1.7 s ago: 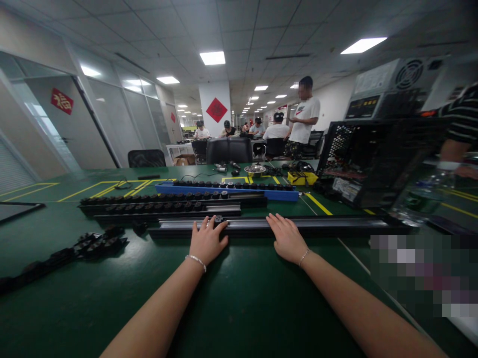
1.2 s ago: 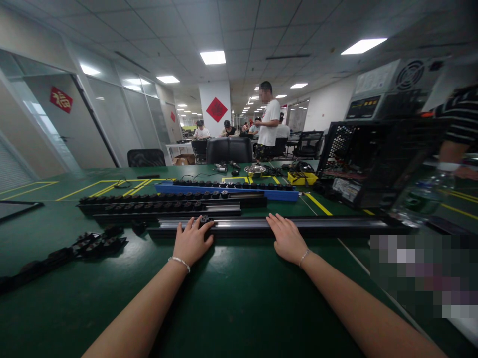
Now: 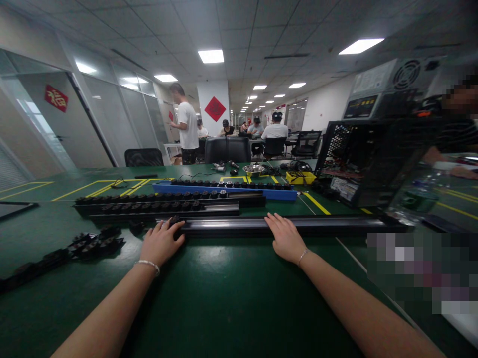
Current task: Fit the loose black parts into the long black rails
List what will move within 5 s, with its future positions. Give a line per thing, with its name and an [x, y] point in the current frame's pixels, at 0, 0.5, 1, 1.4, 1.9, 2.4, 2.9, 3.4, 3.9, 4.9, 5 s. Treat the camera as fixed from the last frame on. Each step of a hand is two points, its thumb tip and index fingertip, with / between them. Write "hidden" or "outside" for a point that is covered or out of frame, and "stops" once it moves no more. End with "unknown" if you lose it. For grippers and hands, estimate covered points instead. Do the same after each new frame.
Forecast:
small black roller part: [175, 221] [166, 221] [157, 221] [151, 222] [146, 222] [124, 231] [124, 237] stops
small black roller part: hidden hidden hidden hidden hidden hidden [384, 216] [382, 215] [379, 215] [361, 216] [360, 216]
left hand: [183, 235]/[183, 222] [176, 236]/[174, 222] [167, 238]/[165, 222] [165, 236]/[161, 222] [162, 236]/[155, 221] [143, 238]/[132, 236] [180, 221]/[177, 207] [207, 235]/[202, 218] [214, 244]/[220, 227] stops
right hand: [277, 239]/[265, 219] [276, 238]/[265, 219] [277, 238]/[265, 219] [276, 239]/[265, 219] [276, 239]/[265, 219] [276, 239]/[265, 219] [289, 222]/[281, 214] [370, 215]/[395, 212] [368, 216]/[388, 214] [357, 220]/[362, 215] [357, 219]/[361, 215]

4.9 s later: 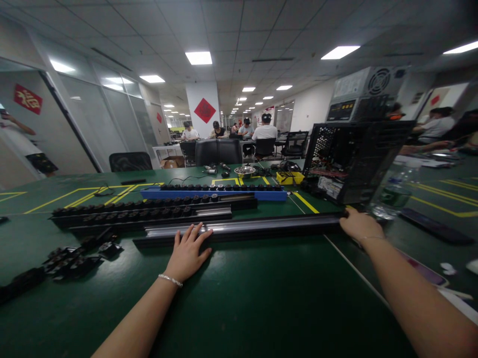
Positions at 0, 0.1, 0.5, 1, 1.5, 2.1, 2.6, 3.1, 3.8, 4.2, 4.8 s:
small black roller part: [346, 214] [345, 213] [334, 214] [318, 216] [304, 219] [283, 221] [273, 222] [261, 224] [250, 224] [243, 224] [243, 224]
right hand: [343, 217]/[347, 211] [343, 217]/[346, 212] [334, 217]/[336, 210] [321, 221]/[322, 212] [310, 224]/[307, 217] [294, 229]/[287, 218] [286, 230]/[278, 218] [275, 232]/[264, 219] [265, 235]/[253, 220] [262, 238]/[248, 223] [264, 239]/[254, 225]

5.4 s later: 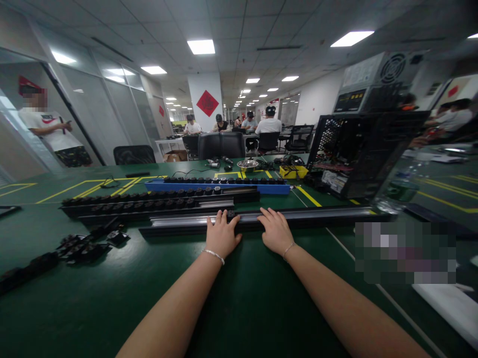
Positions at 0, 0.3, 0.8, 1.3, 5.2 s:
small black roller part: [231, 215] [223, 215] [211, 215] [196, 216] [120, 229]
left hand: [241, 235]/[239, 216] [233, 236]/[231, 216] [220, 235]/[220, 217] [205, 236]/[205, 218] [126, 232]/[124, 230]

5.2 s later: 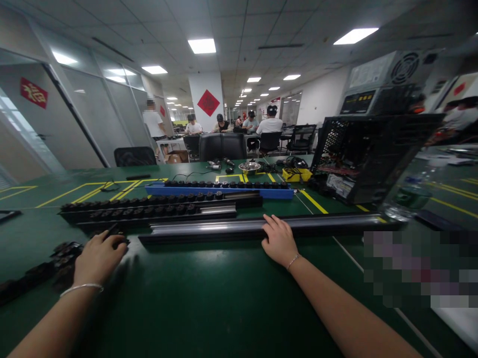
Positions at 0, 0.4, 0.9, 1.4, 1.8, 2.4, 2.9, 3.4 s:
long black rail: [258, 228] [258, 228] [253, 228] [252, 214] [256, 211] stops
black rail filled with roller parts: [164, 215] [164, 215] [163, 213] [163, 212] [170, 216] [207, 222] [252, 224] [263, 224]
left hand: [125, 241]/[123, 237] [219, 214]/[220, 214] [215, 205]/[215, 208] [208, 202]/[206, 206] [213, 210]/[213, 213] [266, 226]/[263, 227] [233, 231]/[230, 215] [195, 230]/[187, 224]
right hand: [267, 238]/[261, 230] [258, 235]/[261, 232] [259, 235]/[259, 232] [251, 220]/[252, 218] [252, 216]/[252, 213] [284, 218]/[279, 216] [349, 218]/[341, 219] [348, 215]/[349, 212]

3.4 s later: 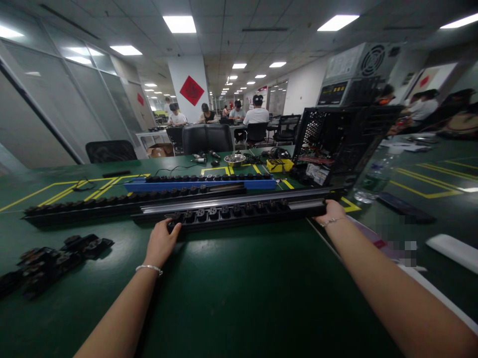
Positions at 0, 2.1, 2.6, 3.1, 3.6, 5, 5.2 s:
black rail filled with roller parts: [246, 214] [260, 212] stops
small black roller part: hidden hidden [238, 210] [237, 210] [230, 211] [182, 215] [178, 216]
left hand: [179, 224]/[171, 220] [227, 224]/[229, 212] [239, 229]/[243, 212] [238, 228]/[242, 212] [237, 227]/[237, 210] [197, 227]/[192, 213] [193, 227]/[187, 214]
right hand: [323, 201]/[324, 198] [307, 207]/[324, 194] [250, 221]/[246, 206] [248, 219]/[245, 215] stops

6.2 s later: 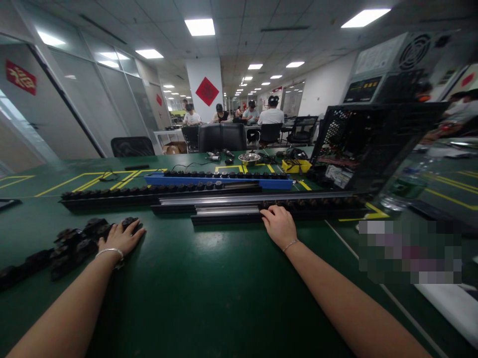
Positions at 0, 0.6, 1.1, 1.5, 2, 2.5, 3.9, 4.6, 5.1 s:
small black roller part: [264, 206] [264, 208] [253, 207] [248, 208] [247, 209] [239, 208] [211, 208] [200, 208] [197, 209]
left hand: [144, 226]/[138, 222] [204, 219]/[196, 202] [229, 233]/[227, 214] [254, 233]/[254, 215] [257, 227]/[254, 208] [252, 226]/[245, 208] [226, 220]/[217, 208] [216, 217]/[206, 209] [212, 215]/[203, 207]
right hand: [264, 217]/[261, 213] [267, 217]/[269, 205] [262, 220]/[258, 206] [262, 221]/[254, 206] [264, 221]/[258, 211] [263, 218]/[259, 213] stops

